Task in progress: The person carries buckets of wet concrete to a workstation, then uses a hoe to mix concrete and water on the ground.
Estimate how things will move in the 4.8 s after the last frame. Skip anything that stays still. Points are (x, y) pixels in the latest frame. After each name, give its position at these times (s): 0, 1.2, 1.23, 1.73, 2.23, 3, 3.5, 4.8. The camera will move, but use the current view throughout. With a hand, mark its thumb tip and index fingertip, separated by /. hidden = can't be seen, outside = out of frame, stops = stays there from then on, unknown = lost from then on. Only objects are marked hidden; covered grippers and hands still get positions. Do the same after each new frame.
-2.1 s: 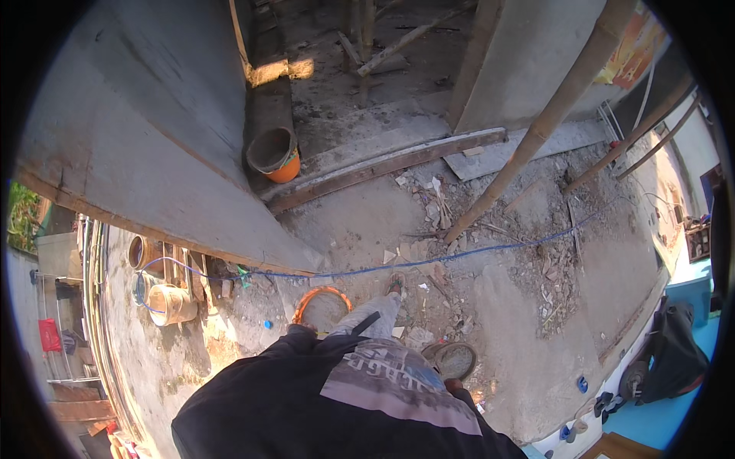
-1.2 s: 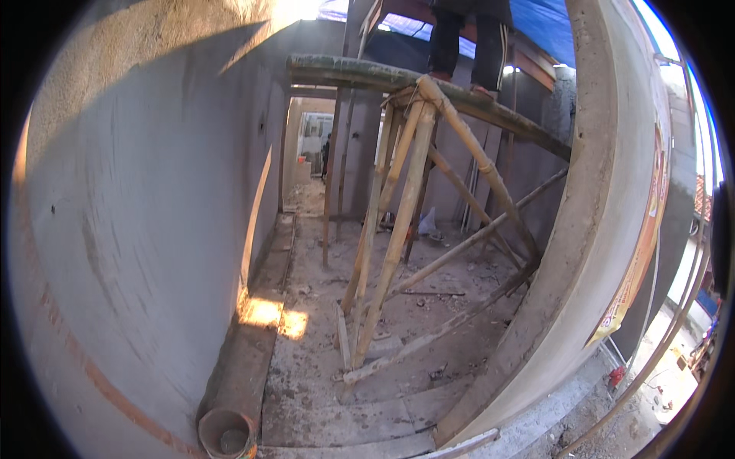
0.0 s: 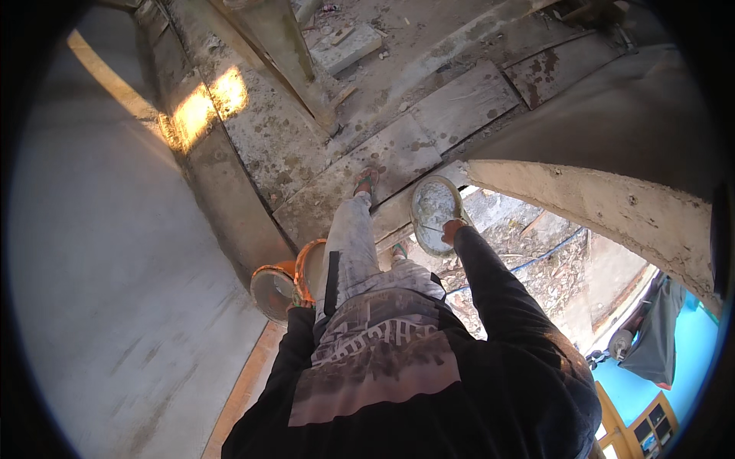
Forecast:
orange bucket with green grip: (312, 271) (297, 203) (300, 198) (271, 204) (331, 383) hidden hidden hidden
grey-beige bucket: (438, 213) (429, 199) (434, 196) (431, 218) (425, 248) (425, 248) (425, 248) (427, 204)
left hand: (290, 301)/(295, 302) (268, 205)/(275, 217) (269, 201)/(276, 214) (293, 224)/(288, 203) (220, 337)/(236, 312) unknown
right hand: (442, 240)/(443, 235) (428, 223)/(433, 213) (423, 217)/(430, 205) (285, 226)/(268, 201) outside/(284, 456) unknown

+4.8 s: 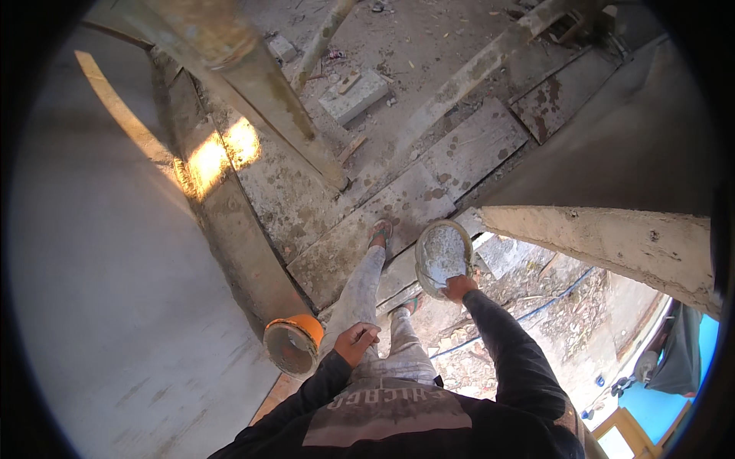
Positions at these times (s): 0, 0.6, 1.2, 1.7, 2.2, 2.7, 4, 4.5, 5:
grey-beige bucket: (443, 258) (475, 414) hidden hidden hidden hidden hidden hidden hidden
left hand: (372, 331)/(376, 332) (398, 273)/(433, 264) unknown

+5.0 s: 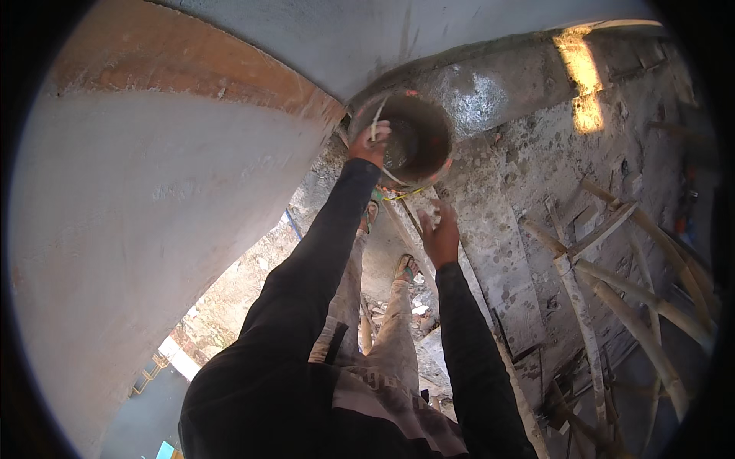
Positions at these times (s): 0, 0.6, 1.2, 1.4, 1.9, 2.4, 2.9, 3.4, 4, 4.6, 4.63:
cement-crusted red bucket: (404, 138) (487, 202) (465, 324) (460, 345) (439, 349) (416, 360) (390, 370) (311, 335) (303, 415) hidden hidden
orange bucket with green grip: (402, 188) (402, 188) (402, 188) (402, 188) (439, 120) (461, 226) (468, 356) (469, 298) (454, 278) (486, 290) (484, 290)
left hand: (384, 146)/(385, 133) (491, 319)/(518, 291) (316, 297)/(311, 284) (361, 271)/(360, 251) (388, 167)/(395, 154) (466, 186)/(464, 178) (525, 288)/(510, 279) (495, 259)/(488, 252) (476, 253)/(471, 247) (497, 305)/(488, 291) (501, 306)/(491, 293)
right hand: (426, 213)/(436, 203) (543, 275)/(534, 274) (489, 326)/(486, 331) (481, 359)/(481, 362) (444, 393)/(445, 390) (441, 395)/(442, 392) (389, 384)/(387, 382) (307, 347)/(302, 344) (310, 428)/(309, 424) unknown

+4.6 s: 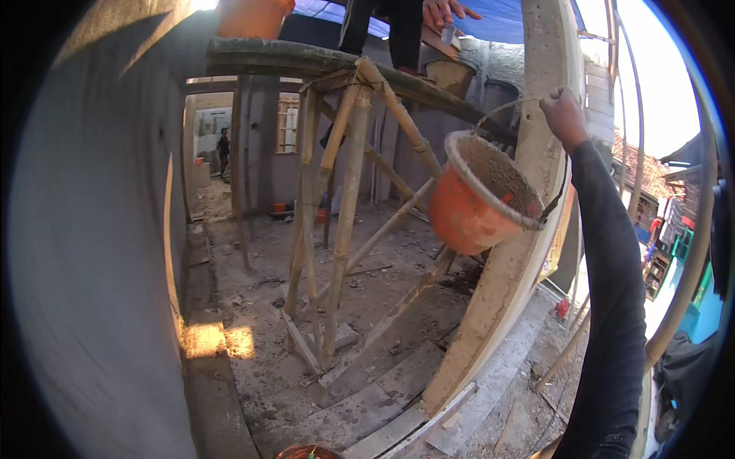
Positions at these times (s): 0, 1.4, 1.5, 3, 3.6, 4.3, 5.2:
orange bucket with green grip: (309, 453) outside outside hidden hidden hidden hidden
left hand: (333, 435)/(329, 441) outside outside unknown
right hand: (544, 98)/(556, 94) outside outside unknown

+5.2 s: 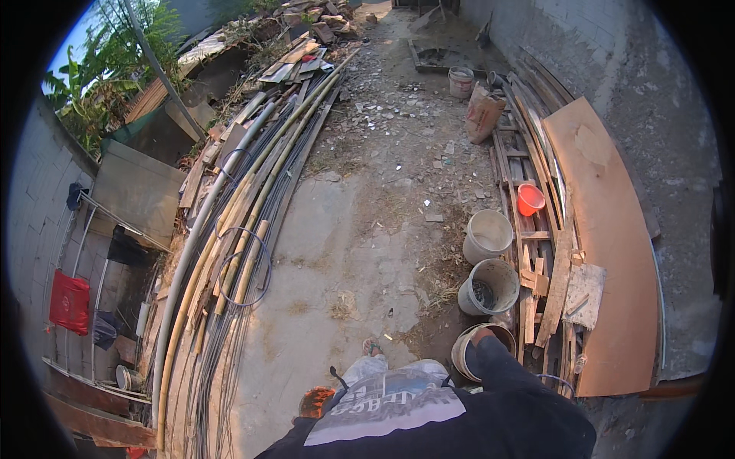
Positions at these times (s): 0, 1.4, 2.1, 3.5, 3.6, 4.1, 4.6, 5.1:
orange bucket with green grip: (318, 403) (318, 148) (343, 90) (428, 37) (428, 37) (433, 41) (458, 46) (443, 66)
left hand: (287, 402)/(295, 404) (305, 140)/(307, 148) (332, 81)/(332, 84) (427, 37)/(429, 38) (427, 37)/(430, 38) (436, 41)/(435, 43) (449, 43)/(452, 46) (433, 67)/(436, 71)
right hand: (463, 339)/(466, 339) (435, 159)/(438, 163) (396, 57)/(398, 58) (435, 38)/(432, 41) (436, 37)/(433, 40) (446, 48)/(445, 53) (469, 46)/(470, 48) (451, 62)/(452, 65)

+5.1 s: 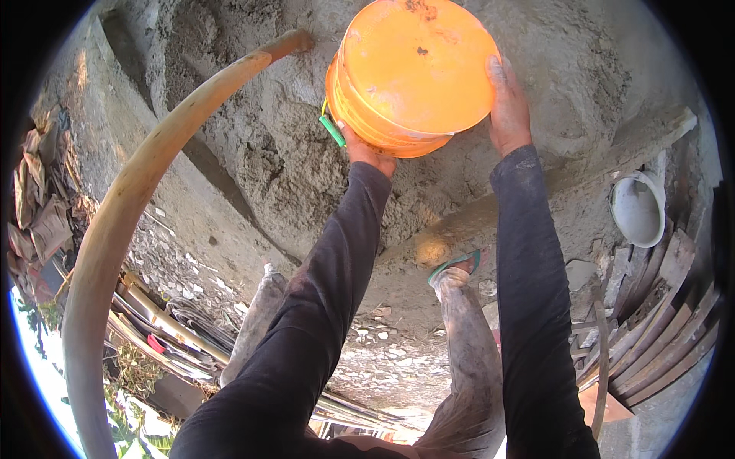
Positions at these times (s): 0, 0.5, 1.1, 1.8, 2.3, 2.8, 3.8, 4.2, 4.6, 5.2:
orange bucket with green grip: (411, 76) (481, 60) (432, 82) (437, 109) (545, 84) (592, 137) (554, 279) stops
wooden-handled hoe: (138, 178) (138, 178) (138, 178) (138, 178) (138, 178) (138, 178) (245, 250) (296, 218) (275, 256) (340, 219)
left hand: (337, 120)/(364, 104) (317, 30)/(370, 6) (357, 123)/(378, 114) (373, 110)/(392, 104) (442, 53)/(465, 58) (585, 286)/(595, 269) (283, 382)/(274, 371) (308, 380)/(300, 378) (253, 388)/(239, 368) (226, 359)/(188, 349)
right hand: (491, 58)/(487, 46) (661, 75)/(629, 38) (529, 73)/(519, 60) (547, 126)/(531, 107) (680, 174)/(661, 131) (592, 308)/(577, 273) (548, 339)/(552, 336) (294, 274)/(316, 267) (247, 318)/(273, 302) (516, 370)/(525, 361)

